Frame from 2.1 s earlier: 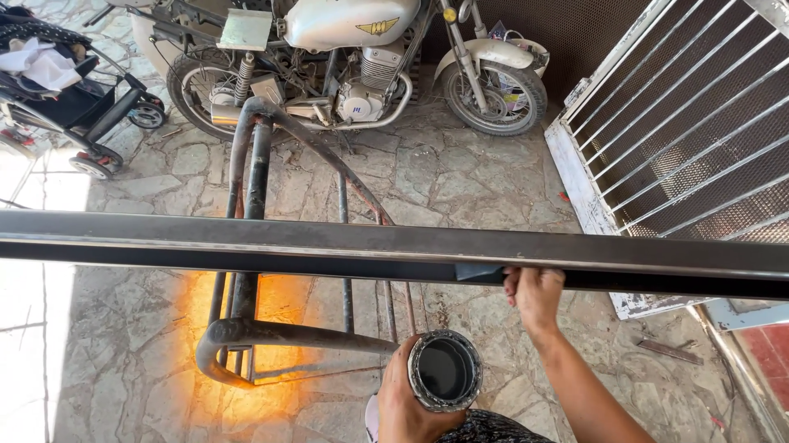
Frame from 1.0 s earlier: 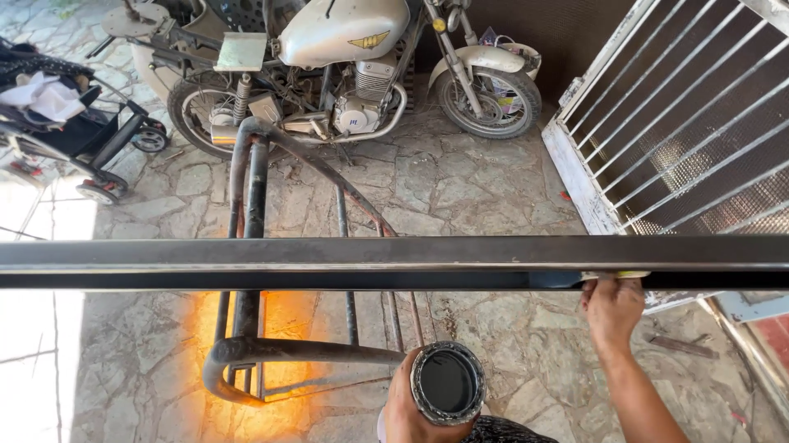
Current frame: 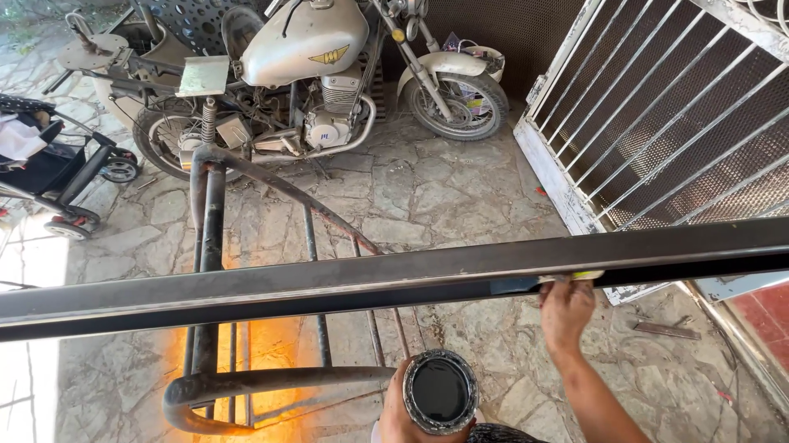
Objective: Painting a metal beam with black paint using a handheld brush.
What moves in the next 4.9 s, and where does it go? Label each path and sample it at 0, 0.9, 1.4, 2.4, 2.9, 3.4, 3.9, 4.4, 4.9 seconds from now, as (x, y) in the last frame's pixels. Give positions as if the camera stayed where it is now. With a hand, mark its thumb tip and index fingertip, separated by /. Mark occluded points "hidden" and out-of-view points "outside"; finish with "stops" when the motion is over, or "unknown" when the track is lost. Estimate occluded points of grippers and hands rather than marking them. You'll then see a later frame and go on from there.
small open jar of black paint: (440, 391) (502, 386) (505, 384) (460, 378) (453, 378) (452, 382) (450, 386) (515, 381) (573, 371)
paintbrush with pale wooden handle: (544, 281) (548, 271) (589, 278) (564, 272) (573, 272) (537, 274) (669, 318) (573, 364) (625, 355)
left hand: (476, 411)/(412, 358) (541, 400)/(468, 357) (544, 400)/(461, 357) (498, 400)/(426, 346) (491, 401)/(427, 341) unknown
right hand: (562, 277)/(555, 280) (560, 268)/(548, 276) (615, 277)/(593, 273) (579, 268)/(569, 277) (590, 273)/(574, 277) (558, 271)/(534, 281) (692, 321)/(684, 325) (601, 352)/(577, 351) (642, 340)/(619, 341)

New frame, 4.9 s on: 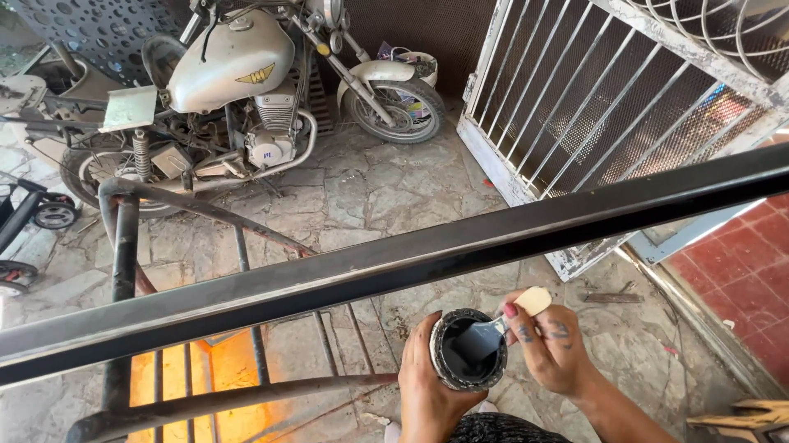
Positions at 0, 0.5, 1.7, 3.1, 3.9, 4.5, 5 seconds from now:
small open jar of black paint: (467, 351) (527, 339) (449, 372) (437, 369) (450, 365) (458, 366) (465, 358)
paintbrush with pale wooden handle: (498, 327) (572, 296) (500, 252) (478, 259) (481, 259) (453, 263) (501, 254)
left hand: (482, 386)/(436, 315) (548, 374)/(492, 311) (486, 388)/(411, 351) (467, 390)/(402, 346) (478, 390)/(417, 340) (485, 396)/(420, 341) (492, 386)/(431, 331)
right hand: (508, 311)/(496, 316) (594, 273)/(575, 279) (515, 248)/(511, 257) (494, 255)/(488, 265) (495, 255)/(489, 261) (468, 254)/(455, 268) (519, 243)/(506, 253)

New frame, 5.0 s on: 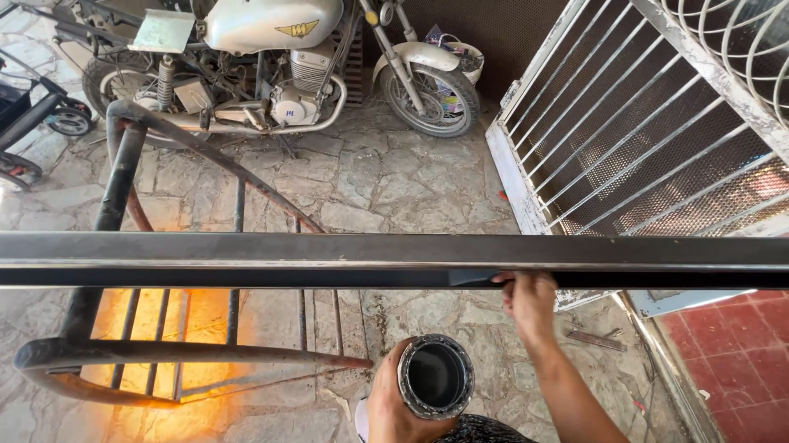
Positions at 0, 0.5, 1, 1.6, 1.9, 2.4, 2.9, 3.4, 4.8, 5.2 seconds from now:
small open jar of black paint: (435, 377) (449, 375) (439, 372) (437, 375) (437, 378) (410, 390) (379, 387) (378, 395) (558, 404) (507, 386)
paintbrush with pale wooden handle: (499, 277) (508, 276) (536, 276) (547, 276) (545, 276) (440, 273) (525, 275) (632, 319) (616, 358) (587, 287)
left hand: (455, 413)/(407, 340) (470, 412)/(420, 337) (461, 406)/(410, 336) (456, 413)/(411, 336) (456, 417)/(410, 338) (430, 426)/(381, 352) (402, 414)/(361, 345) (397, 428)/(367, 351) outside/(523, 365) (533, 416)/(478, 351)
right hand: (521, 271)/(505, 277) (529, 272)/(513, 281) (550, 275)/(536, 280) (563, 275)/(554, 274) (564, 279)/(554, 273) (458, 266)/(437, 283) (541, 273)/(531, 273) (653, 329)/(643, 326) (639, 337)/(616, 340) (610, 281)/(598, 293)

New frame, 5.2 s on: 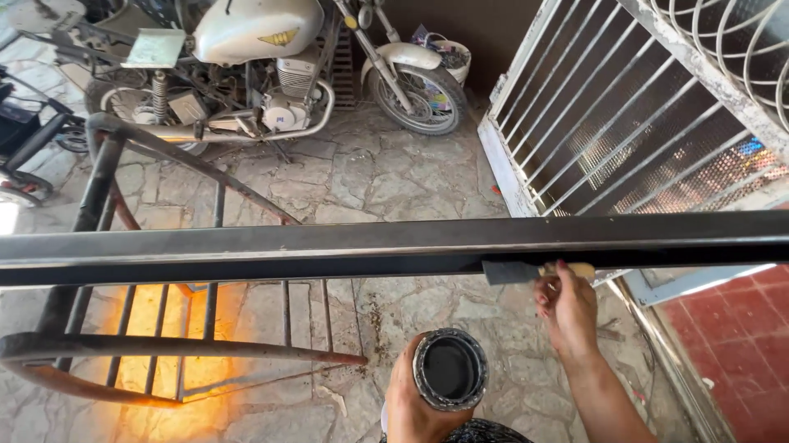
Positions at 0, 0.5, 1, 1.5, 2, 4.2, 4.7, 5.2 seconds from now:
small open jar of black paint: (450, 368) (436, 371) (433, 368) (439, 365) (439, 361) hidden (489, 351) (502, 349)
paintbrush with pale wooden handle: (539, 271) (534, 262) (513, 263) (514, 263) (494, 266) (583, 259) (604, 263) (590, 322)
left hand: (473, 397)/(423, 335) (453, 405)/(414, 337) (450, 403)/(411, 335) (456, 402)/(416, 331) (449, 397)/(417, 325) unknown
right hand: (560, 264)/(549, 277) (550, 259)/(543, 262) (537, 256)/(528, 258) (533, 258)/(524, 259) (515, 254)/(496, 265) (597, 251)/(571, 262) (622, 262)/(609, 260) (610, 310)/(598, 312)

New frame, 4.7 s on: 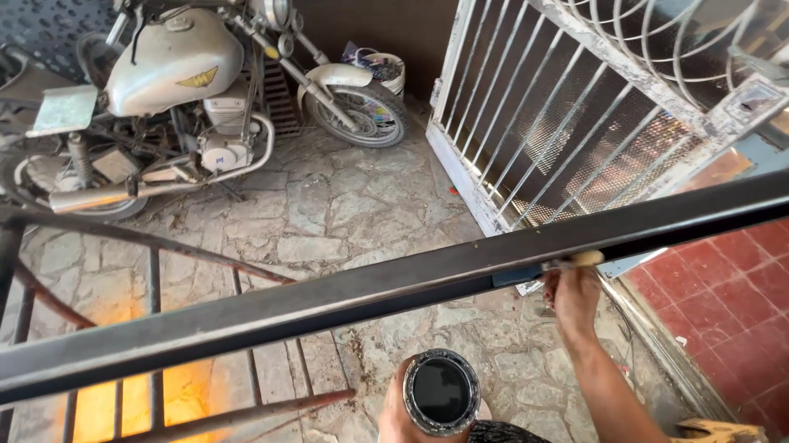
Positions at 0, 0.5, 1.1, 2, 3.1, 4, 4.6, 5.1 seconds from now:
small open jar of black paint: (441, 391) (459, 382) (466, 383) (446, 396) (439, 399) (439, 402) (475, 389) (525, 372)
paintbrush with pale wooden handle: (546, 267) (533, 344) (527, 333) (517, 272) (527, 269) (560, 266) (513, 272) (622, 280)
left hand: (473, 402)/(424, 357) (483, 410)/(418, 352) (484, 420)/(428, 353) (471, 431)/(413, 367) (463, 432)/(406, 369) (470, 427)/(419, 371) (512, 414)/(441, 362) (554, 398)/(489, 343)
right hand: (563, 264)/(550, 263) (549, 328)/(539, 332) (543, 317)/(532, 321) (531, 266)/(526, 269) (540, 265)/(531, 267) (571, 262)/(563, 264) (533, 260)/(524, 265) (643, 270)/(629, 276)

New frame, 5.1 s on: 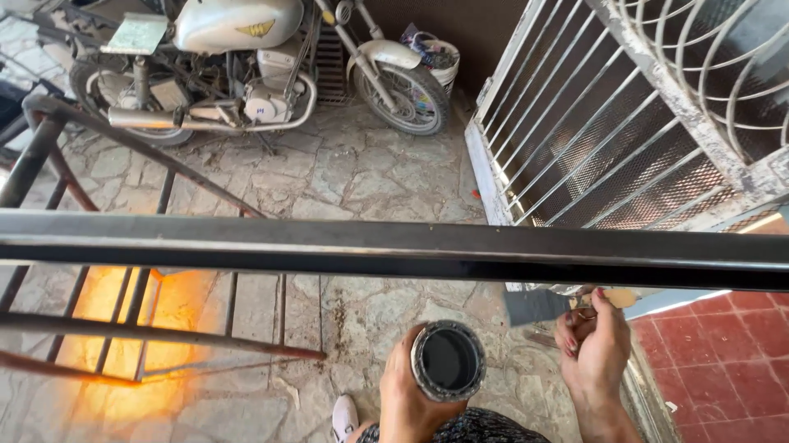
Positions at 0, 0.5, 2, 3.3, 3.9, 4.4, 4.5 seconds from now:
small open jar of black paint: (446, 361) (460, 359) (414, 357) (378, 375) (456, 362) (483, 368) (485, 369)
paintbrush with pale wooden handle: (571, 300) (494, 342) (500, 273) (505, 268) (546, 271) (561, 269) (553, 268)
left hand: (465, 393)/(421, 325) (471, 394)/(432, 319) (434, 390)/(385, 321) (404, 404)/(365, 340) (486, 392)/(434, 327) (519, 397)/(451, 335) (521, 398)/(452, 335)
right hand: (595, 295)/(578, 298) (508, 333)/(495, 330) (523, 270)/(505, 278) (519, 270)/(504, 272) (563, 267)/(552, 271) (571, 266)/(563, 277) (567, 261)/(557, 269)

